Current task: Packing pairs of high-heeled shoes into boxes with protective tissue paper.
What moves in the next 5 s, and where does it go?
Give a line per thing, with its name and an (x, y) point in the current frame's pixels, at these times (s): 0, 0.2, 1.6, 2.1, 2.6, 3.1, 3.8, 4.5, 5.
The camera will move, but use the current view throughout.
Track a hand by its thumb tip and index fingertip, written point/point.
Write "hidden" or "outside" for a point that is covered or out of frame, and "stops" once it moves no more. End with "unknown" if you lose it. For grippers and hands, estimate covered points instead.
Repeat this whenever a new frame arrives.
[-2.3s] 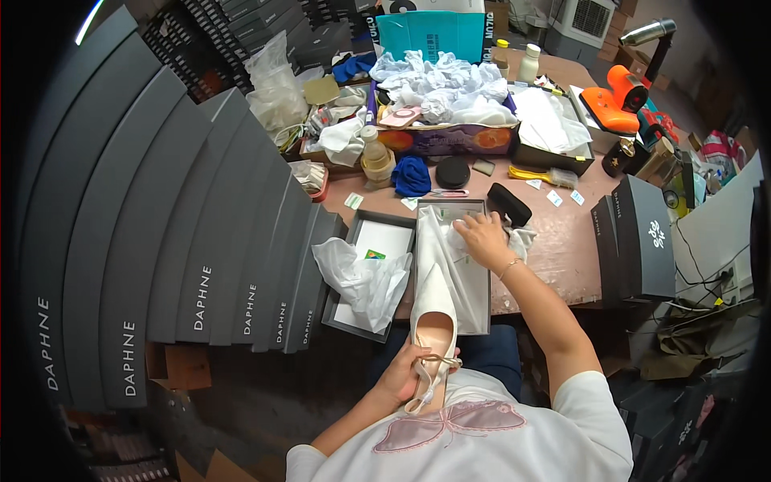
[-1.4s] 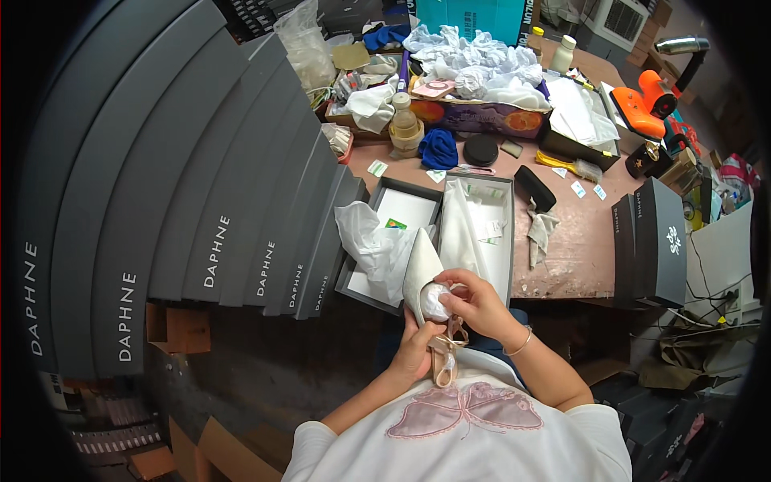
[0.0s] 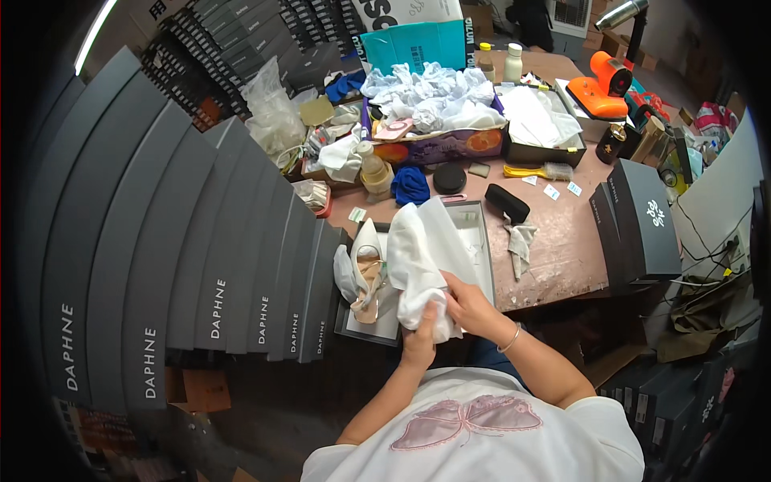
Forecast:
white high-heeled shoe: (418, 265) (417, 276) (535, 235) (447, 309) (421, 302) (415, 313) (422, 342) (427, 345) (425, 327)
white tissue shoe bag: (418, 265) (421, 272) (451, 257) stops
crumpled paper stuffing ball: hidden hidden hidden (448, 300) (462, 258) stops
small tissue strap wrapper: hidden hidden hidden (479, 355) (453, 331) hidden hidden (470, 346) (456, 395)
left hand: (437, 313)/(417, 288) (398, 308)/(398, 293) (478, 288)/(467, 282) (448, 335)/(443, 298) (415, 316)/(418, 294) (390, 314)/(409, 297) (391, 297)/(398, 284) (392, 303)/(391, 287) (405, 292)/(412, 277)
right hand: (443, 290)/(442, 261) (438, 280)/(434, 254) (557, 257)/(568, 237) (453, 316)/(458, 296) (453, 263)/(459, 262) (396, 307)/(395, 300) (433, 357)/(419, 334) (393, 319)/(395, 299) (425, 356)/(417, 331)

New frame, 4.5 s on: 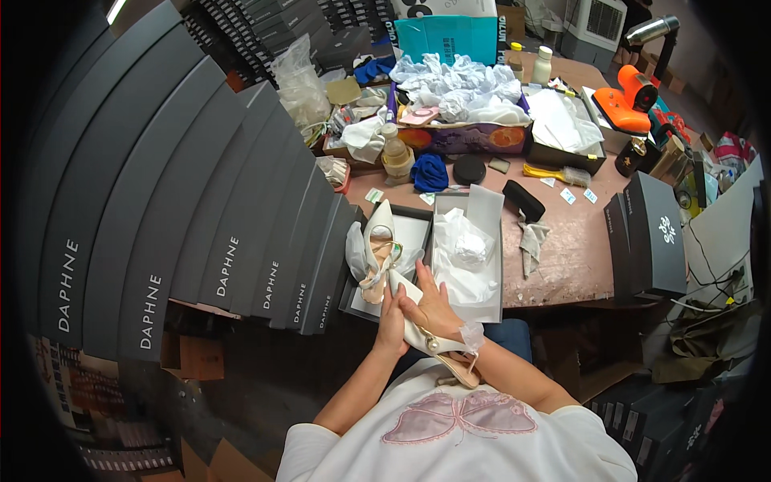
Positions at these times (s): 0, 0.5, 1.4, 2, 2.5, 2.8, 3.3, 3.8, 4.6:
white high-heeled shoe: (428, 331) (428, 312) (434, 314) (430, 285) (423, 273) (431, 262) (454, 247) stops
crumpled paper stuffing ball: (470, 249) (470, 249) (469, 251) (430, 271) (422, 257) (429, 247) (457, 236) stops
small tissue strap wrapper: (471, 336) (452, 383) (429, 374) (431, 348) (442, 332) (472, 329) (445, 309) hidden hidden
left hand: (398, 284)/(398, 270) (412, 274)/(419, 261) (421, 311)/(426, 298) (422, 300)/(425, 278) (427, 280)/(424, 262) (432, 266)/(434, 253) (365, 274)/(361, 267) (372, 283)/(368, 277) (364, 291)/(362, 285)
right hand: (397, 300)/(401, 282) (425, 340)/(420, 315) (465, 261)/(461, 237) (437, 298)/(428, 273) (466, 296)/(469, 266) (478, 319)/(475, 314) (446, 305)/(438, 301) (379, 274)/(368, 269) (373, 281)/(362, 276)

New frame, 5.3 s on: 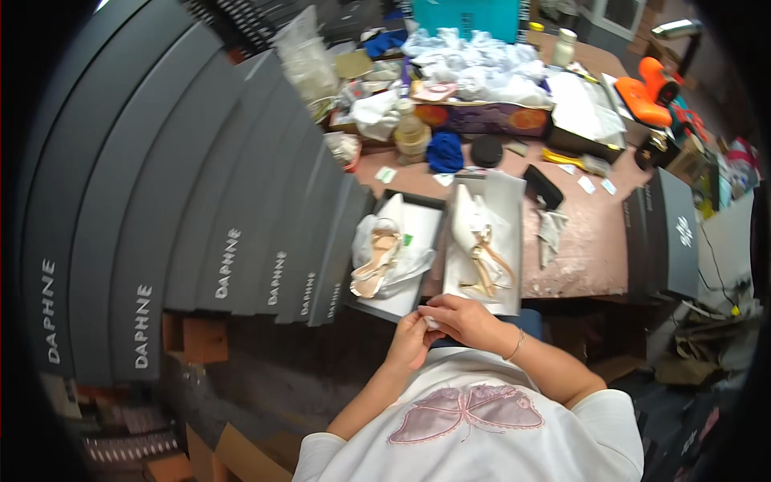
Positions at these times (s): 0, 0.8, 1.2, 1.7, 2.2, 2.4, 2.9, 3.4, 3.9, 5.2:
white high-heeled shoe: (383, 243) (390, 229) (394, 230) (430, 252) (442, 270) (445, 265) (447, 250) (438, 248) (424, 251) (408, 309)
white high-heeled shoe: (475, 239) (472, 234) (469, 232) (499, 250) (488, 269) (495, 265) (504, 258) (493, 254) (493, 232) (493, 232)
left hand: (428, 312)/(438, 310) (380, 274)/(375, 251) (388, 275)/(381, 245) (402, 276)/(437, 273) (419, 282)/(458, 284) (420, 281)/(459, 282) (413, 287)/(453, 287) (415, 280)/(445, 275) (411, 279)/(424, 268) (375, 296)/(377, 268)
right hand: (441, 327)/(427, 311) (483, 267)/(483, 249) (478, 273)/(484, 249) (514, 274)/(499, 257) (504, 284)/(476, 279) (507, 288)/(482, 276) (507, 315)/(482, 281) (505, 300)/(493, 265) (475, 305)/(477, 275) (502, 305)/(496, 291)

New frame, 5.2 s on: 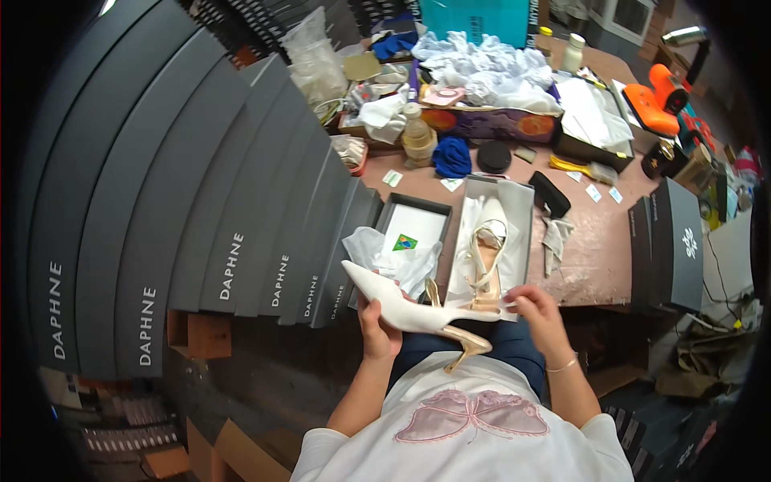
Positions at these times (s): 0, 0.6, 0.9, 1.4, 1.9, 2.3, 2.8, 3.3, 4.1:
white high-heeled shoe: (410, 313) (490, 307) (499, 308) (474, 292) (483, 241) (568, 264) (597, 250) stops
white high-heeled shoe: (488, 247) (488, 247) (488, 247) (488, 247) (488, 247) (488, 247) (502, 230) (534, 253) (656, 284)
white tissue shoe bag: (388, 261) (381, 258) (419, 244) (443, 236) (490, 231) (574, 258) (602, 256) stops
white tissue shoe bag: (465, 253) (465, 253) (465, 253) (465, 253) (465, 253) (465, 253) (465, 253) (504, 234) (566, 163)
left hand: (377, 299)/(380, 271) (419, 262)/(410, 251) (419, 233)/(415, 227) (423, 272)/(429, 254) (486, 316)/(501, 308) (533, 378)/(555, 366) (460, 280)/(460, 268) (501, 292)/(502, 278) (518, 199)/(523, 192)
right hand: (504, 312)/(498, 298) (502, 347)/(489, 313) (522, 340)/(493, 308) (490, 284)/(467, 291) (481, 269)/(469, 263) (548, 254)/(544, 244) (474, 278)/(485, 236) (522, 303)/(530, 269) (633, 339)/(608, 287)

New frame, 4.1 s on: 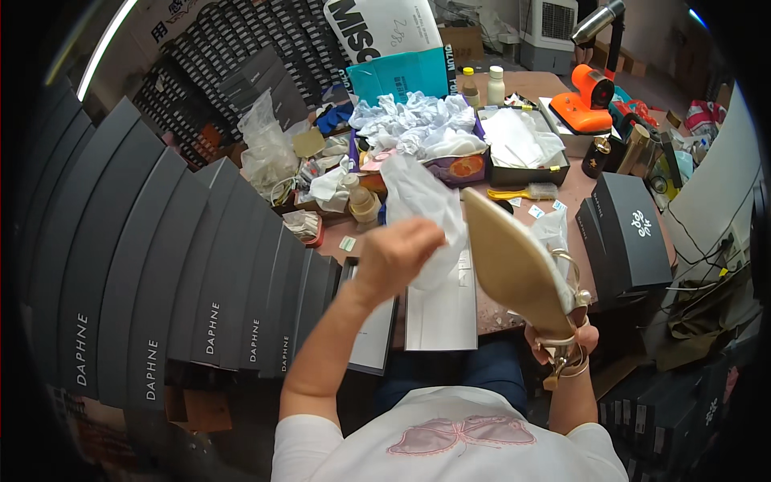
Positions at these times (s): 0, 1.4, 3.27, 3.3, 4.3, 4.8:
white high-heeled shoe: (530, 283) (456, 322) (409, 293) (407, 290) (322, 326) (392, 338)
white tissue shoe bag: (424, 211) (412, 291) (392, 284) (389, 281) (320, 311) (384, 339)
left hand: (433, 243)/(434, 237) (429, 309)/(432, 291) (439, 348)/(446, 336) (434, 345)/(439, 333) (302, 329)/(305, 319) (368, 347)/(379, 340)
right hand: (577, 334)/(538, 296) (487, 307)/(459, 308) (425, 305)/(418, 284) (417, 305)/(412, 282) (343, 267)/(353, 260) (422, 400)/(427, 392)

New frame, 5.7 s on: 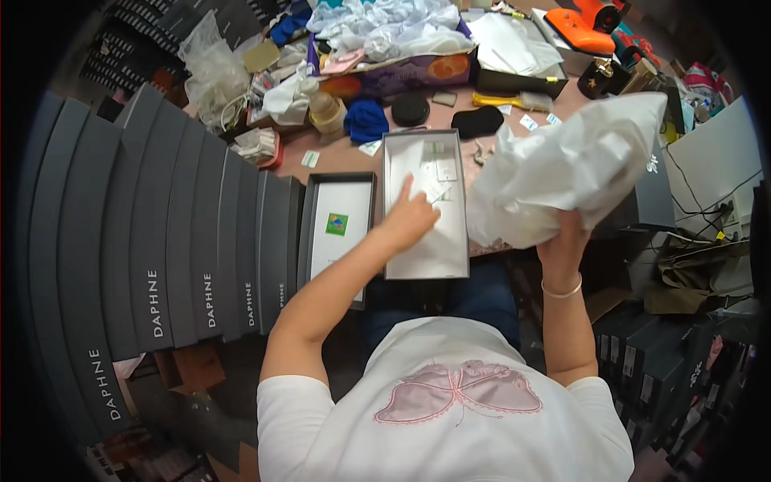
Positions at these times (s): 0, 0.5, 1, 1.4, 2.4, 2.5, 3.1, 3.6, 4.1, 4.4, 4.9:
white high-heeled shoe: (540, 182) (540, 182) (540, 182) (539, 183) (469, 190) (441, 197) (421, 209) hidden hidden hidden hidden
white high-heeled shoe: (578, 169) (401, 233) (404, 212) (404, 212) hidden hidden hidden hidden hidden hidden hidden
white tissue shoe bag: (537, 185) (537, 185) (537, 185) (543, 183) (464, 191) (441, 197) (416, 209) hidden hidden hidden hidden
white tissue shoe bag: (566, 171) (401, 233) (404, 212) (404, 212) (404, 212) (404, 212) (404, 212) hidden hidden hidden hidden
gray shoebox lid: (339, 237) (339, 237) (339, 237) (339, 237) (339, 237) (339, 237) (338, 225) (417, 204) (555, 155) (652, 138) hidden
gray shoebox base: (425, 205) (425, 205) (425, 205) (425, 205) (425, 205) (425, 205) (425, 205) (417, 209) (551, 164) (628, 145) hidden
white divider sheet: (419, 223) (392, 183) (410, 199) (424, 222) hidden hidden hidden hidden hidden hidden hidden
left hand: (422, 215)/(420, 215) (386, 196)/(396, 180) (420, 219)/(417, 214) (464, 208)/(460, 194) (419, 168)/(393, 132) (405, 168)/(386, 156) (352, 271)/(348, 264) (388, 227)/(378, 215) (495, 235)/(486, 188) (504, 283)/(506, 249) (416, 287)/(402, 248)
right hand: (551, 202)/(558, 178) (413, 271)/(418, 230) (429, 256)/(426, 226) (558, 176)/(557, 145) (501, 257)/(526, 187) (460, 239)/(471, 184) (437, 233)/(444, 191) (444, 197)/(448, 194) (603, 180)/(585, 151) (679, 154)/(677, 144) unknown

